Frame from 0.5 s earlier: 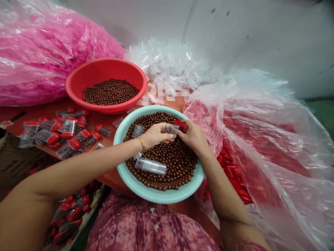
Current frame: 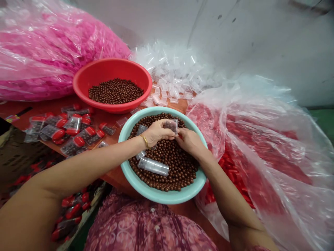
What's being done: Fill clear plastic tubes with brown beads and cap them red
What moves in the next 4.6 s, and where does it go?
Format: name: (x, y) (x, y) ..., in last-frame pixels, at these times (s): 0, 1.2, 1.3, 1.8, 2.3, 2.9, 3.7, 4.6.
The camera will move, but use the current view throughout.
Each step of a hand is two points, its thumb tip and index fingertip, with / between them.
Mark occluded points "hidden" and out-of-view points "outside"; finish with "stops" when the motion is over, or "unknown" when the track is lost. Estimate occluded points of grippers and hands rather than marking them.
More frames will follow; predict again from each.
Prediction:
clear plastic tube of brown beads: (171, 126) (176, 131) (176, 128) (176, 130) (174, 134) (173, 139) (177, 150) (105, 148)
red cap: hidden (191, 118) (187, 122) (190, 122) (180, 130) (179, 137) (184, 150) (109, 153)
left hand: (177, 135)/(176, 127) (180, 140)/(181, 133) (181, 138)/(182, 132) (179, 141)/(182, 134) (176, 142)/(174, 140) (175, 145)/(173, 143) (175, 156)/(174, 153) (105, 140)/(105, 134)
right hand: (176, 136)/(173, 135) (183, 122)/(183, 128) (189, 120)/(189, 131) (191, 128)/(184, 124) (183, 137)/(176, 125) (180, 142)/(174, 132) (194, 117)/(167, 112) (183, 106)/(182, 102)

